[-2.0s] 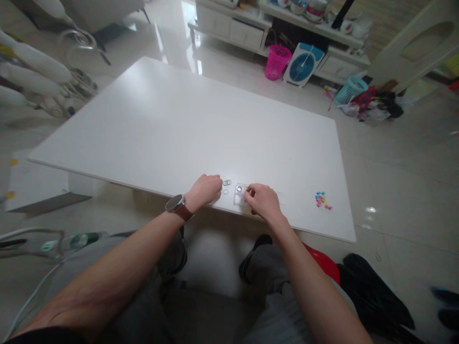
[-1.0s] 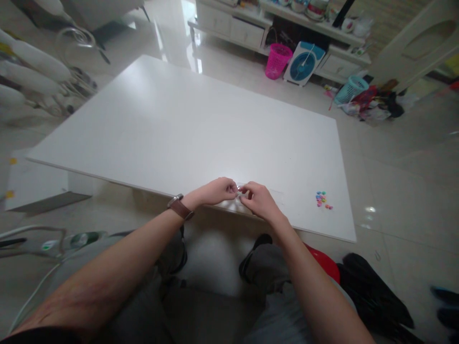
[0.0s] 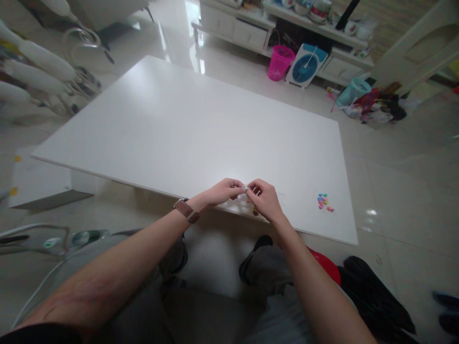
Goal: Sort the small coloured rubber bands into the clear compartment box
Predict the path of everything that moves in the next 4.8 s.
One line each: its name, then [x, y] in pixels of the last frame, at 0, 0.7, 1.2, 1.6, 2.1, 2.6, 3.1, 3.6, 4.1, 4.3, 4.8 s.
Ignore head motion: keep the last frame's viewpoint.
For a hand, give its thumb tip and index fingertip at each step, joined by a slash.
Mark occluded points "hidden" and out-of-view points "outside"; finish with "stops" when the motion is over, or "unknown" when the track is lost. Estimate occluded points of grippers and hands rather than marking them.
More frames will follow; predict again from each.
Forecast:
right hand: [247, 190]/[247, 192] [248, 188]/[251, 193] [248, 188]/[250, 191] [248, 190]/[249, 193] [251, 188]/[251, 190] [249, 186]/[250, 191] [246, 186]/[250, 191] [246, 185]/[249, 191] [247, 188]/[249, 194] [246, 188]/[248, 194] [250, 185]/[248, 182]

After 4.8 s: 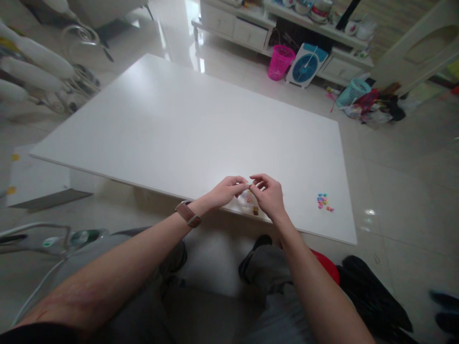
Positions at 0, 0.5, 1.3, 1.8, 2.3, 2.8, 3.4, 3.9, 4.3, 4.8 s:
pale green rubber band: [250, 184] [248, 184] [248, 185] [246, 184] [251, 186] [245, 186] [242, 198] stops
left hand: [252, 185]/[247, 192] [251, 187]/[247, 192] [250, 188]/[246, 193] [250, 188]/[246, 193] [251, 190]/[248, 193] [249, 186]/[244, 190] [235, 184]/[237, 184] [225, 184]/[227, 183] stops
right hand: [250, 185]/[248, 181] [251, 185]/[248, 187] [249, 185]/[249, 189] [248, 185]/[249, 189] [253, 184]/[253, 188] [245, 187]/[247, 190] [247, 198]/[246, 202] stops

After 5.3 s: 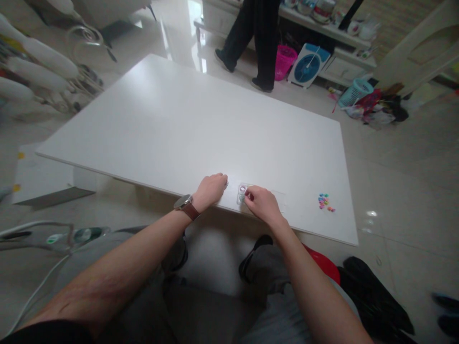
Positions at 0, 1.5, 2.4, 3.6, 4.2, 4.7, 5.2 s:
teal rubber band: [227, 183] [244, 189] stops
left hand: [225, 184]/[225, 186] [246, 189]/[244, 193] [245, 188]/[245, 190] [243, 189]/[242, 191] stops
right hand: [248, 197]/[247, 199] [244, 187]/[245, 191] stops

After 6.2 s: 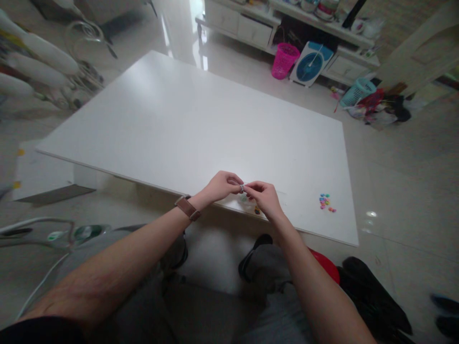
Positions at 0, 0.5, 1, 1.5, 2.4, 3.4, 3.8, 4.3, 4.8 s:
left hand: [242, 190]/[244, 187] [242, 189]/[247, 187] [243, 190]/[246, 188] [244, 192]/[242, 190] [239, 185]/[239, 185] [238, 190]/[240, 192] [239, 189]/[240, 191] [238, 190]/[241, 191] [237, 201]/[242, 201]
right hand: [242, 187]/[243, 189] [241, 189]/[242, 190] [241, 188]/[242, 190] [242, 189]/[243, 190] [247, 196]/[245, 197] [249, 194]/[250, 195] [250, 192]/[251, 195] [252, 192]/[250, 193] [272, 202]/[268, 187]

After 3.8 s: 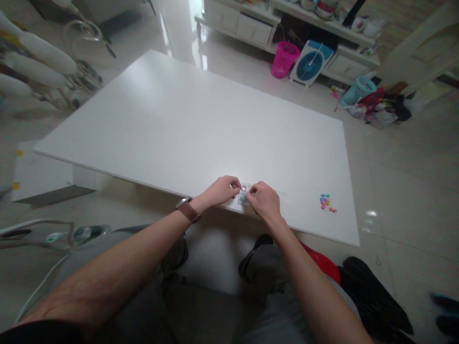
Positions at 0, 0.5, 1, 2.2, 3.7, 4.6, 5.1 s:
left hand: [239, 190]/[241, 192] [239, 190]/[242, 192] [237, 202]/[242, 202] [244, 201]/[248, 176] [237, 206]/[246, 188] stops
right hand: [251, 192]/[251, 195] [253, 193]/[251, 194] [273, 203]/[268, 188] [257, 193]/[259, 171] [249, 208]/[242, 190] stops

